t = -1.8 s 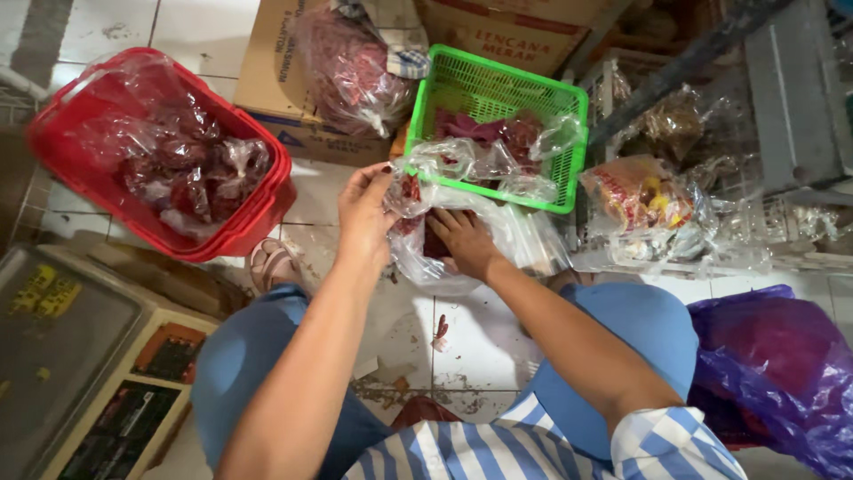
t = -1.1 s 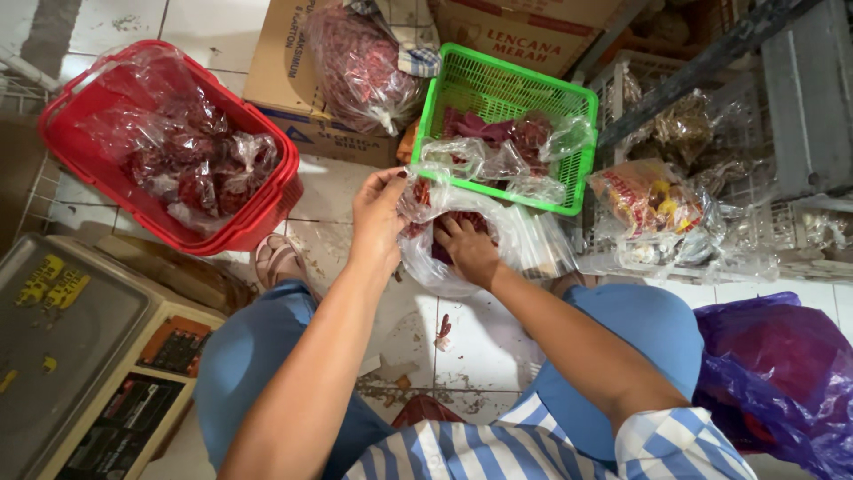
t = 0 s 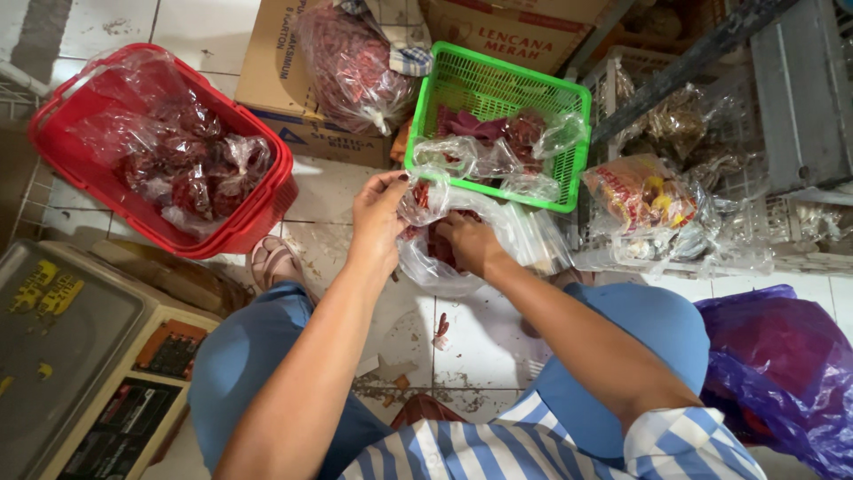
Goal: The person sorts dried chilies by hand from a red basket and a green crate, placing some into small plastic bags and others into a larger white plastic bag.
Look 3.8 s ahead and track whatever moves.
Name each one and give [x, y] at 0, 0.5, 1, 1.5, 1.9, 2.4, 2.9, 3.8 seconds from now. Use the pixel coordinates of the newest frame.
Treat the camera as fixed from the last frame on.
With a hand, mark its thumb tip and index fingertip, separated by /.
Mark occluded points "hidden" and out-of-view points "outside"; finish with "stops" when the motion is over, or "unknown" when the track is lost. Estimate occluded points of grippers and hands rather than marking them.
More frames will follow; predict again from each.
small clear plastic bag with chilies: [418, 205] [422, 204] [427, 206] [425, 216] [427, 218] [441, 219] [443, 218] [448, 220]
handful of dried red chilies: [446, 236] [457, 229] [480, 207] [471, 207] [474, 201] [458, 210] [453, 212] hidden
left hand: [403, 180]/[406, 177] [404, 180]/[407, 178] [410, 186]/[411, 180] [446, 204]/[450, 195] [459, 220]/[462, 201] [436, 202]/[438, 189] [436, 200]/[440, 188] [429, 193]/[428, 183]
right hand: [458, 255]/[439, 233] [470, 241]/[454, 209] [477, 225]/[472, 197] [465, 226]/[458, 204] [469, 217]/[461, 195] [470, 229]/[447, 190] [464, 224]/[446, 175] [469, 199]/[476, 195]

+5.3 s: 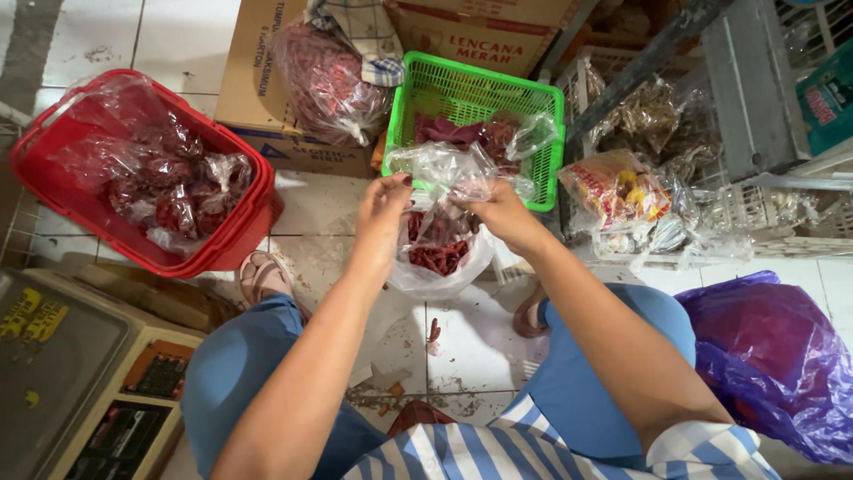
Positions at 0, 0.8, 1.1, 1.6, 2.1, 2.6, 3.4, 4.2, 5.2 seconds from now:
small clear plastic bag with chilies: [436, 213] [439, 211] [440, 211] [442, 211] [446, 213] [445, 213] [479, 176] [512, 136] [486, 148]
left hand: [408, 188]/[406, 178] [418, 198]/[428, 197] [418, 206]/[426, 201] [417, 198]/[428, 197] [426, 200]/[437, 200] [440, 208]/[443, 204] [437, 218]/[440, 217] [428, 206]/[421, 185] [436, 223]/[437, 212]
right hand: [458, 203]/[450, 201] [446, 204]/[445, 198] [444, 216]/[445, 200] [450, 209]/[449, 193] [457, 206]/[459, 199] [460, 199]/[462, 195] [491, 179]/[485, 176] [539, 131]/[532, 115] [514, 245]/[528, 237]

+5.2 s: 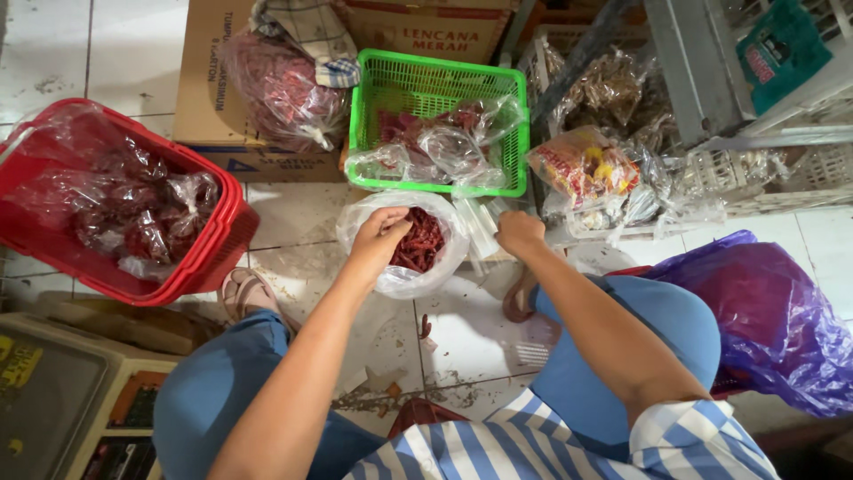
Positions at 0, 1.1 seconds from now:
small empty clear plastic bag: [480, 227] [446, 227]
left hand: [406, 224]/[406, 212] [452, 254]/[428, 199]
right hand: [492, 235]/[505, 226] [443, 208]/[441, 208]

